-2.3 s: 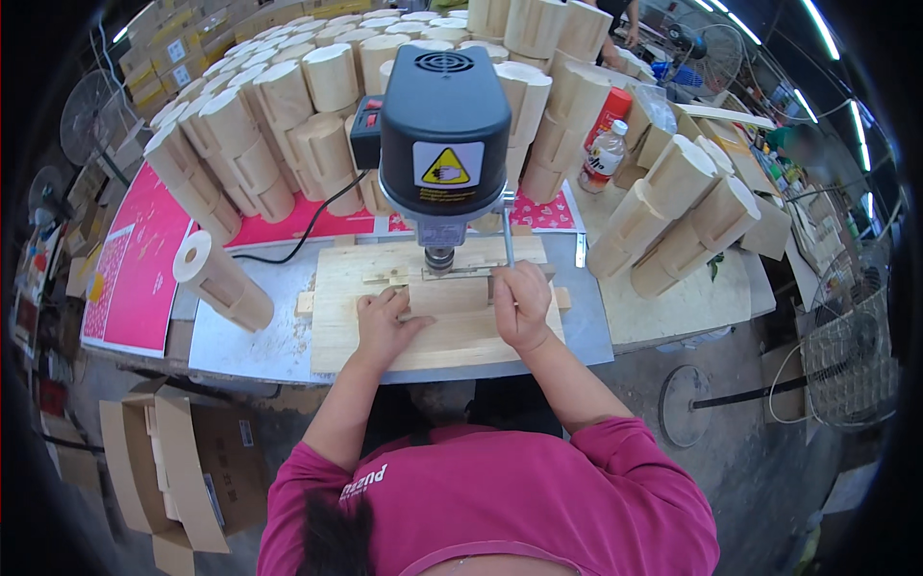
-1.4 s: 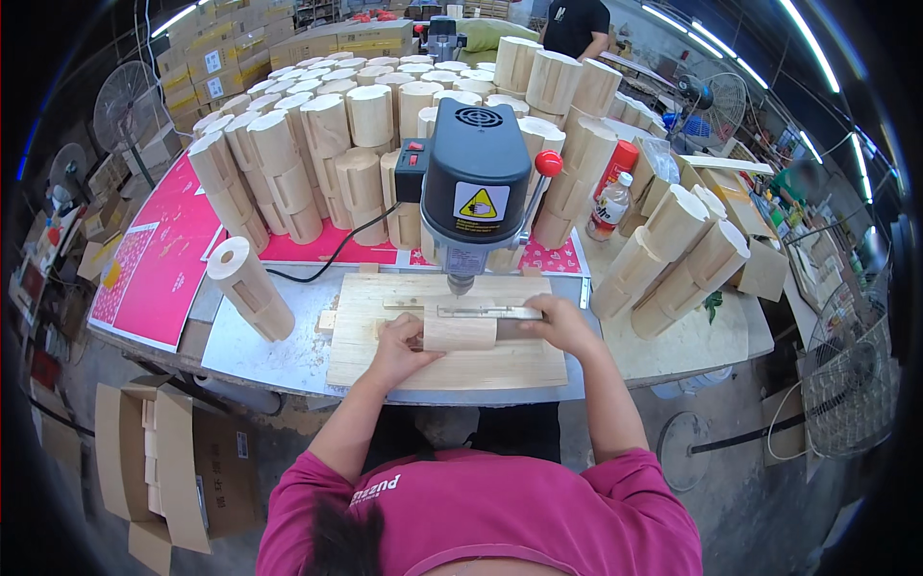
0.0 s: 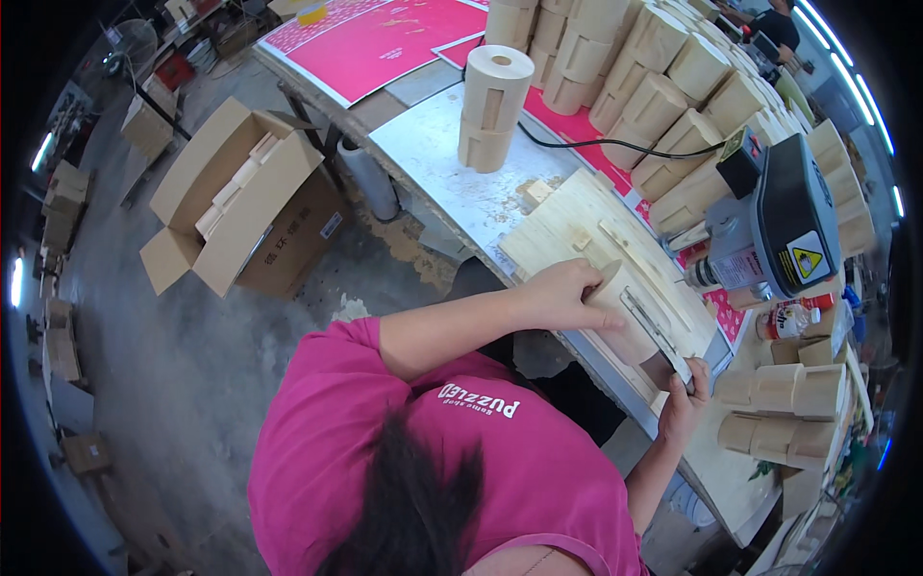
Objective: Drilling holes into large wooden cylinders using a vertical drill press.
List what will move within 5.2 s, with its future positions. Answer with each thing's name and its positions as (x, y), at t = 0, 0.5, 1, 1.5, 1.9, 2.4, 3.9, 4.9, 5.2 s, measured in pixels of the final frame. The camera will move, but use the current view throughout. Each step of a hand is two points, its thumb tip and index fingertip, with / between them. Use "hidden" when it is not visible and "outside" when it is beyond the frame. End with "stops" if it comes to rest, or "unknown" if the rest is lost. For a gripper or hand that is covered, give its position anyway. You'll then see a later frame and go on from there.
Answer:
grooved wooden cylinder: (629, 312) (635, 302) (626, 277) (623, 276) (622, 278) (623, 280) (642, 297) (508, 239) (534, 268)
wooden jig with metal guide: (660, 356) (663, 344) (658, 315) (655, 315) (655, 317) (659, 319) (675, 336) (599, 388) (611, 351)
drill press feed lever with red knob: (759, 294) (759, 294) (759, 294) (810, 273) (735, 334) (792, 308) (822, 260) stops
left hand: (611, 319)/(593, 299) (588, 325)/(610, 273) (583, 284)/(604, 249) (584, 282)/(604, 253) (583, 283)/(603, 255) (588, 288)/(608, 258) (611, 301)/(621, 278) (490, 205)/(490, 209) (523, 218)/(508, 240)
right hand: (668, 376)/(679, 363) (673, 355)/(687, 348) (674, 323)/(692, 313) (826, 252)/(817, 245) (721, 340)/(722, 335) (801, 289)/(794, 293) (815, 246)/(808, 240) (670, 402)/(666, 394) (662, 394)/(673, 378)

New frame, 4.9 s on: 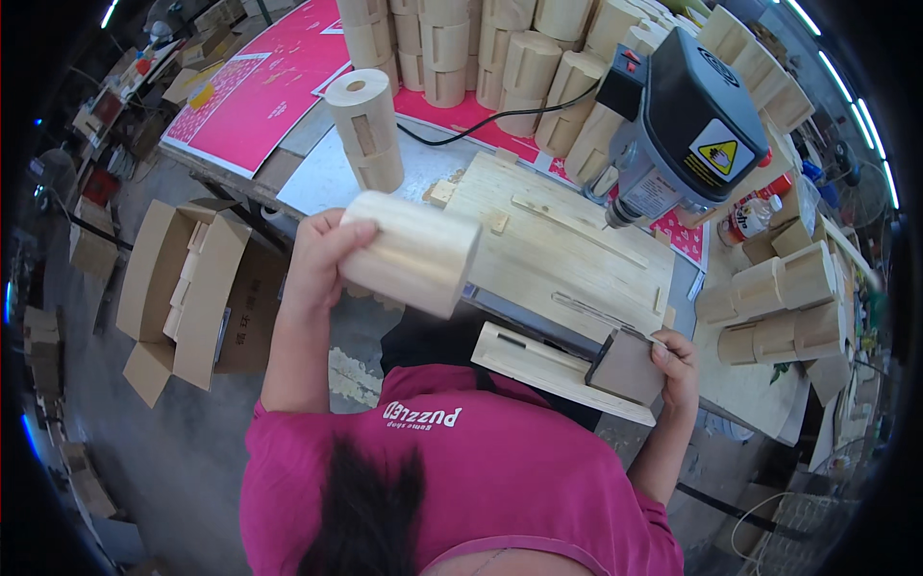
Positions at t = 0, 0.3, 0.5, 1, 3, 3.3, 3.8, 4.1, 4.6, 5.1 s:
grooved wooden cylinder: (411, 255) (452, 271) (467, 273) (495, 281) (562, 246) (560, 245) (587, 256) stops
wooden jig with metal guide: (570, 360) (565, 323) (565, 320) (581, 332) (611, 271) (610, 270) (635, 280) stops
drill press feed lever with red knob: (761, 160) (761, 160) (761, 160) (761, 160) (689, 259) (688, 258) (743, 197) (690, 255) (761, 216) (762, 157)
left hand: (380, 231)/(386, 233) (423, 228)/(419, 254) (438, 227)/(435, 257) (473, 233)/(461, 263) (524, 263)/(532, 228) (525, 263)/(531, 228) (556, 271)/(556, 242) (553, 272)/(553, 245) (550, 272)/(554, 238) (562, 271)/(559, 241)
right hand: (647, 351)/(643, 342) (633, 346)/(639, 327) (634, 339)/(638, 321) (639, 353)/(646, 332) (671, 276)/(671, 266) (672, 262)/(671, 260) (757, 165)/(751, 183) (672, 269)/(670, 264) (739, 186)/(741, 188) (651, 266)/(658, 247)

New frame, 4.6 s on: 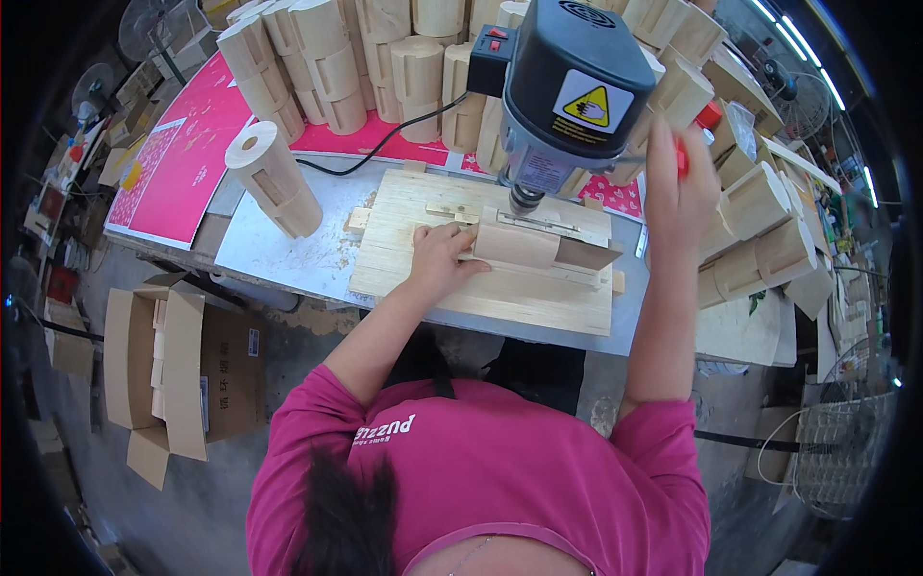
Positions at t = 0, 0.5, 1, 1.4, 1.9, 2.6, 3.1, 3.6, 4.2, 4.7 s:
grooved wooden cylinder: (516, 243) (517, 242) (354, 280) (217, 289) (164, 359) (157, 435) (156, 410) (169, 480) (116, 424) (140, 424)
wooden jig with metal guide: (571, 255) (569, 250) (529, 322) (494, 341) (466, 341) (384, 366) (370, 382) (331, 397) (270, 385) (237, 372)
drill press feed lever with red knob: (675, 158) (662, 95) (662, 95) hidden hidden hidden hidden hidden hidden hidden
left hand: (484, 270)/(479, 236) (495, 266)/(486, 237) (344, 279)/(345, 258) (233, 273)/(223, 264) (167, 351)/(178, 348) (165, 425)/(164, 396) (154, 426)/(156, 404) (194, 461)/(170, 471) (148, 432)/(134, 426) (168, 415)/(161, 404)
right hand: (645, 133)/(650, 134) (583, 238)/(587, 217) (585, 327)/(589, 312) (558, 338)/(562, 324) (534, 342)/(540, 323) (436, 352)/(435, 333) (421, 371)/(415, 355) (372, 371)/(356, 359) (289, 354)/(275, 344) (246, 341)/(234, 333)

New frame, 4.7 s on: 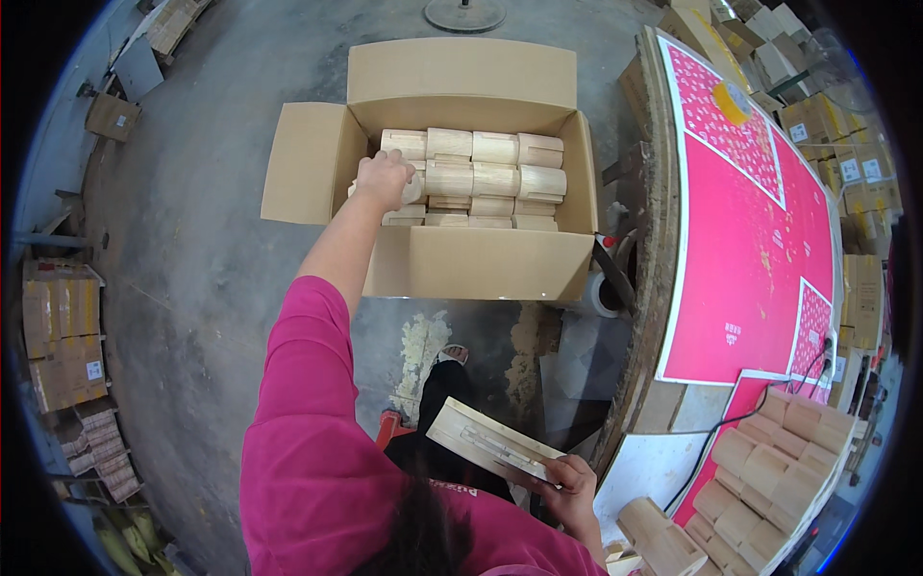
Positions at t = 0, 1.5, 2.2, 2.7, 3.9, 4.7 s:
grooved wooden cylinder: (361, 192) hidden hidden hidden (405, 225) hidden
wooden jig with metal guide: (493, 445) (510, 507) (517, 527) (492, 496) (493, 491) outside
stack of bored wooden cylinders: (660, 540) (667, 546) (668, 552) (603, 200) (472, 222) hidden
left hand: (391, 199)/(406, 179) (625, 546)/(696, 518) (641, 554)/(680, 532) (578, 237)/(594, 168) (529, 238)/(531, 234) outside
right hand: (532, 481)/(542, 465) (517, 534)/(529, 528) (519, 548)/(532, 538) (520, 522)/(529, 513) (516, 520)/(527, 510) outside

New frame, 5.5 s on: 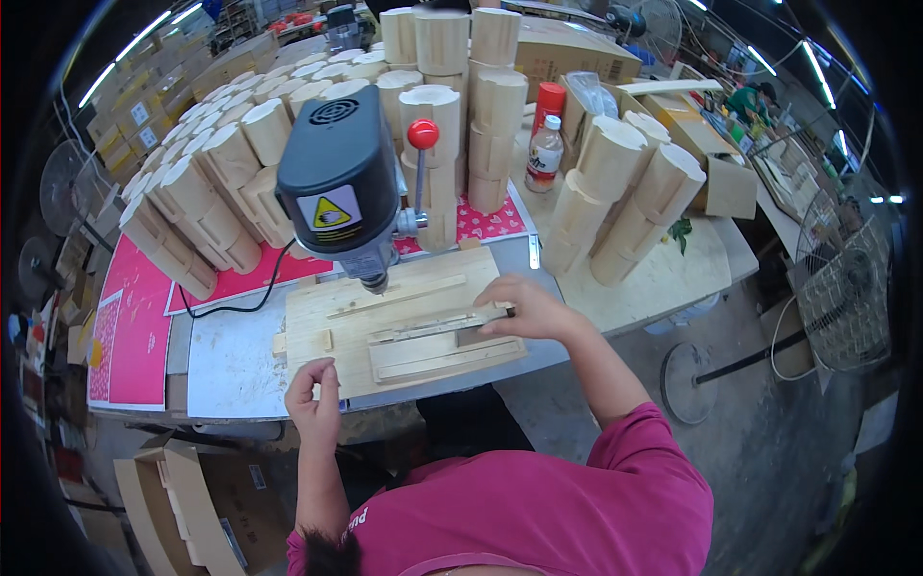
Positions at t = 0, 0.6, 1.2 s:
grooved wooden cylinder: (443, 43) (450, 45) (501, 7)
left hand: (327, 370)/(328, 363) (288, 411)/(287, 407) (316, 365)/(282, 332)
right hand: (487, 323)/(483, 297) (435, 29)/(465, 3) (520, 10)/(547, 4)

